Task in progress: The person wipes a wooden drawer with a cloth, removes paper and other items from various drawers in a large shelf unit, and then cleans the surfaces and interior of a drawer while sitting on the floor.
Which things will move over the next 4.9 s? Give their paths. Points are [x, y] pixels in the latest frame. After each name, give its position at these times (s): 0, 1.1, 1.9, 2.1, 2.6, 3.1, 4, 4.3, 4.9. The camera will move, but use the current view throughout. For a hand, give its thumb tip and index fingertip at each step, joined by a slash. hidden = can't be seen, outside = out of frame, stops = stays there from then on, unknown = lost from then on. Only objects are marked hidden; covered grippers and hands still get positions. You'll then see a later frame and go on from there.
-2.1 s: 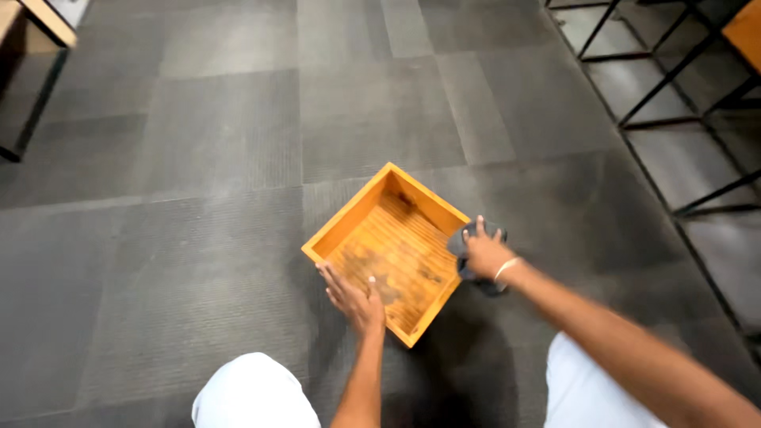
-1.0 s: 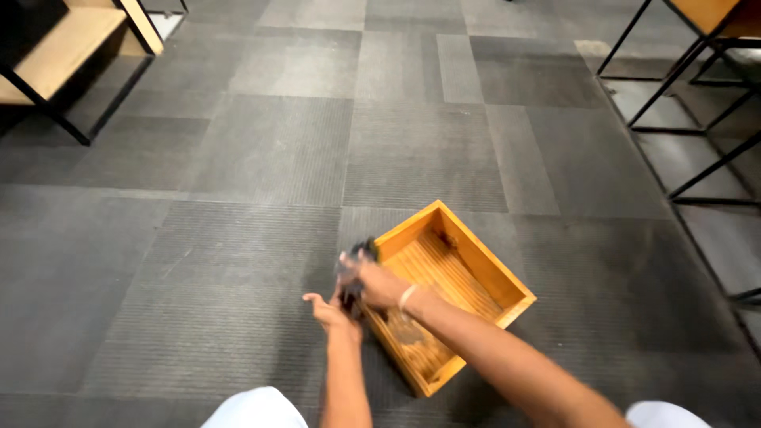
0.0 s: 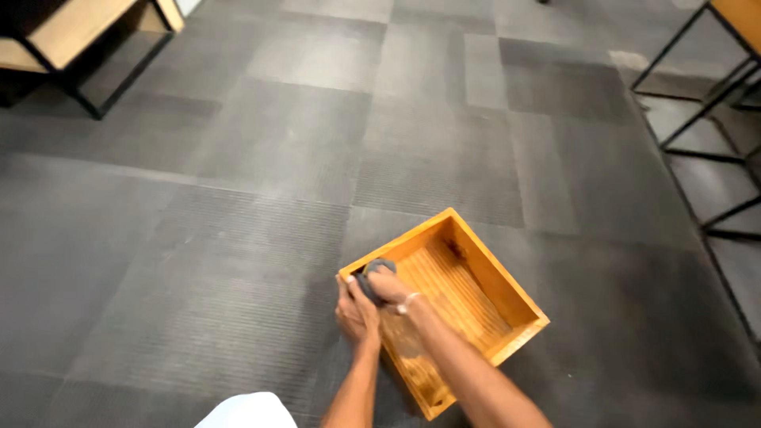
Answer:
square wooden drawer: [442, 309] [426, 311] [439, 326] [438, 332] [437, 342] [442, 341] [445, 336] [448, 327] [452, 332]
grey and yellow-green cloth: [375, 277] [502, 299] [417, 331] [411, 346] [397, 346] [399, 327] [459, 299] [484, 336] [449, 290]
left hand: [348, 274]/[336, 272] [356, 295]/[328, 279] [357, 293]/[332, 279] [355, 301]/[328, 282] [348, 310]/[325, 289] [351, 313]/[325, 290] [364, 312]/[338, 285] [365, 310]/[337, 284] [369, 308]/[344, 279]
right hand: [368, 277]/[364, 273] [489, 312]/[491, 313] [415, 369]/[389, 331] [400, 398]/[395, 370] [397, 344]/[381, 324] [375, 364]/[358, 331] [438, 305]/[449, 283] [455, 333]/[473, 306] [450, 292]/[452, 289]

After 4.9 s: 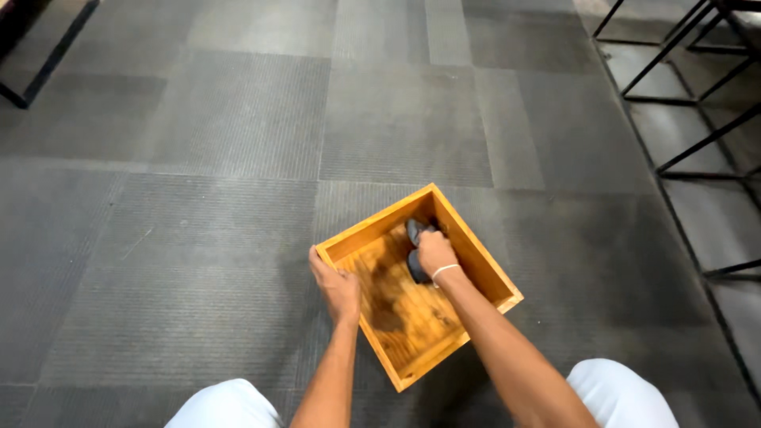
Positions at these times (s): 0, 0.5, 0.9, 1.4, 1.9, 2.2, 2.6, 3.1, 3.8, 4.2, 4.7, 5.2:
square wooden drawer: [417, 285] [412, 284] [416, 277] [419, 280] [416, 281] [417, 260] [422, 224] [393, 222] [403, 193] [409, 167] [746, 147] outside
grey and yellow-green cloth: [420, 251] [410, 323] [411, 327] [466, 288] [458, 262] [533, 205] [546, 230] [453, 213] [476, 162] [554, 168] [706, 179] outside
left hand: [338, 271]/[311, 246] [339, 269]/[313, 246] [351, 261]/[320, 243] [348, 267]/[321, 247] [414, 324]/[392, 301] [428, 329]/[428, 319] [404, 229]/[393, 214] [380, 215]/[381, 209] [395, 186]/[390, 179] [418, 186]/[434, 161] [631, 155]/[673, 118] outside
right hand: [421, 252]/[423, 249] [406, 293]/[408, 292] [410, 305]/[411, 302] [435, 294]/[439, 291] [478, 264]/[468, 249] [560, 208]/[556, 191] [569, 223]/[564, 230] [458, 215]/[435, 214] [468, 169]/[440, 166] [515, 207]/[484, 198] outside outside

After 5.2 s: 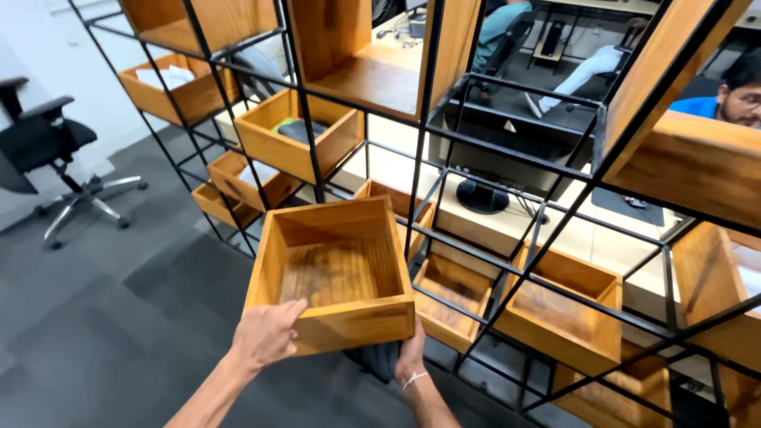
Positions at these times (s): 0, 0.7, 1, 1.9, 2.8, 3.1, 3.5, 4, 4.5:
square wooden drawer: [333, 276] [347, 244] [351, 235] [344, 224] [344, 229] [350, 234] [360, 233] stops
grey and yellow-green cloth: [378, 360] [377, 330] [373, 320] [445, 256] [562, 305] [559, 230] [480, 197] [455, 240] [592, 229]
left hand: [293, 337]/[302, 307] [293, 295]/[307, 265] [306, 280]/[319, 254] [389, 276]/[390, 266] [395, 286]/[396, 273] [400, 289]/[401, 280] [409, 291]/[409, 281] [409, 289]/[408, 275] [406, 289]/[407, 273]
right hand: [413, 310]/[389, 304] [418, 293]/[401, 282] [419, 290]/[399, 275] [433, 268]/[423, 259] [532, 281]/[540, 280] [555, 227]/[561, 232] [475, 206]/[480, 206] [451, 245]/[449, 241] [560, 229]/[565, 228]

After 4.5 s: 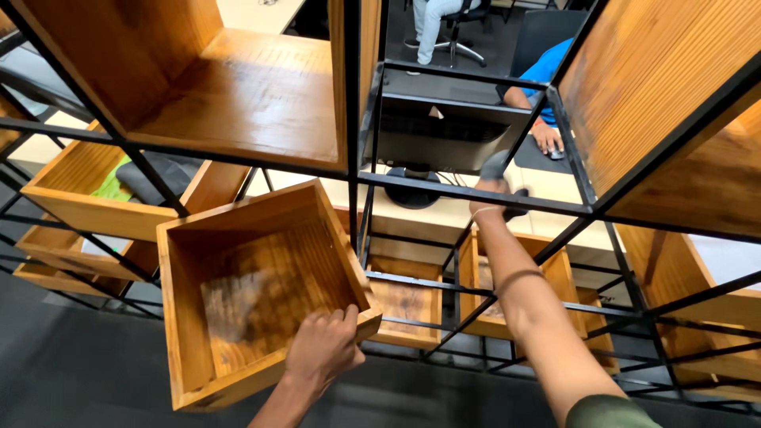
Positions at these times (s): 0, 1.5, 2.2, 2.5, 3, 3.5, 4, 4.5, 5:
square wooden drawer: [264, 294] [275, 300] [248, 292] [243, 291] [250, 310] [243, 301] [229, 300] [226, 292] [233, 305]
grey and yellow-green cloth: [502, 184] [388, 88] [515, 311] [548, 237] [460, 279] [359, 248] [387, 333] [358, 363] [332, 373]
left hand: [350, 341]/[346, 323] [361, 339]/[356, 321] [343, 343]/[339, 325] [341, 344]/[337, 324] [337, 369]/[326, 342] [304, 375]/[305, 351] [301, 375]/[295, 346] [303, 338]/[297, 320] [263, 361]/[252, 339]
right hand: [473, 191]/[477, 188] [369, 105]/[366, 108] [478, 306]/[496, 289] [526, 230]/[528, 218] [455, 273]/[458, 257] [354, 265]/[347, 254] [358, 322]/[364, 313] [316, 345]/[316, 318] [297, 362]/[323, 334]

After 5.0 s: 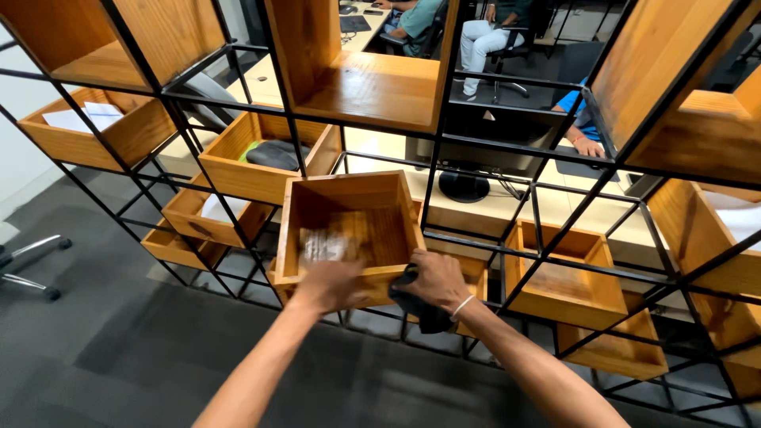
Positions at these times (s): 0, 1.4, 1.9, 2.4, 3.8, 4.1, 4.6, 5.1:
square wooden drawer: [350, 240] [506, 273] [493, 236] [492, 202] [492, 188] [494, 187] [489, 188] [488, 192]
grey and yellow-green cloth: [420, 302] [590, 368] [547, 329] [546, 261] [540, 246] [542, 247] [536, 244] [530, 257]
left hand: [367, 286]/[360, 268] [455, 329]/[448, 303] [453, 280]/[449, 262] [456, 216]/[463, 216] [458, 209]/[449, 215] stops
right hand: [394, 288]/[413, 272] [556, 344]/[582, 320] [524, 295]/[537, 254] [533, 236]/[533, 228] [531, 219]/[531, 226] [532, 224]/[532, 225] [527, 219]/[528, 223] [529, 240]/[547, 229]

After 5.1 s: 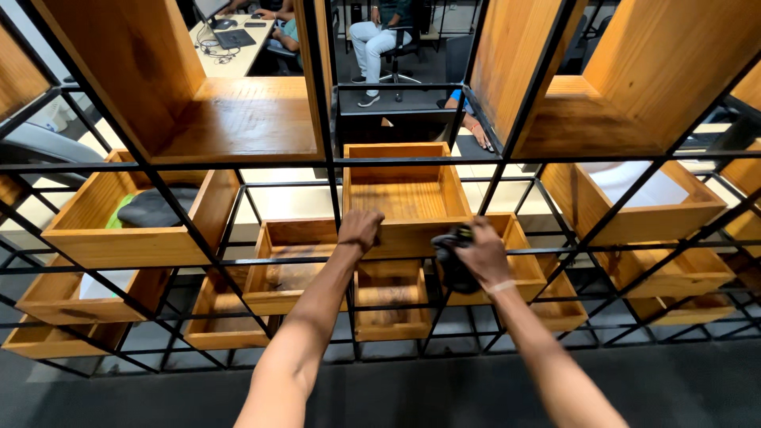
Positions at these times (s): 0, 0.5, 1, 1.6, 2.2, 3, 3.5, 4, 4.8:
grey and yellow-green cloth: [455, 258] [519, 376] [542, 339] [478, 265] [540, 190] [508, 214] [471, 217] [433, 220] [475, 231]
left hand: [378, 224]/[374, 228] [375, 222]/[375, 226] [482, 258]/[461, 225] [448, 291]/[433, 272] [483, 254]/[475, 252] [477, 259]/[471, 265] [484, 254]/[476, 261] [486, 258]/[479, 260] [488, 313]/[490, 311]
right hand: [451, 242]/[464, 227] [533, 347]/[508, 345] [543, 315]/[547, 314] [465, 273]/[472, 254] [527, 209]/[531, 194] [512, 197]/[513, 194] [438, 191]/[434, 195] [432, 198]/[425, 196] [487, 245]/[469, 236]

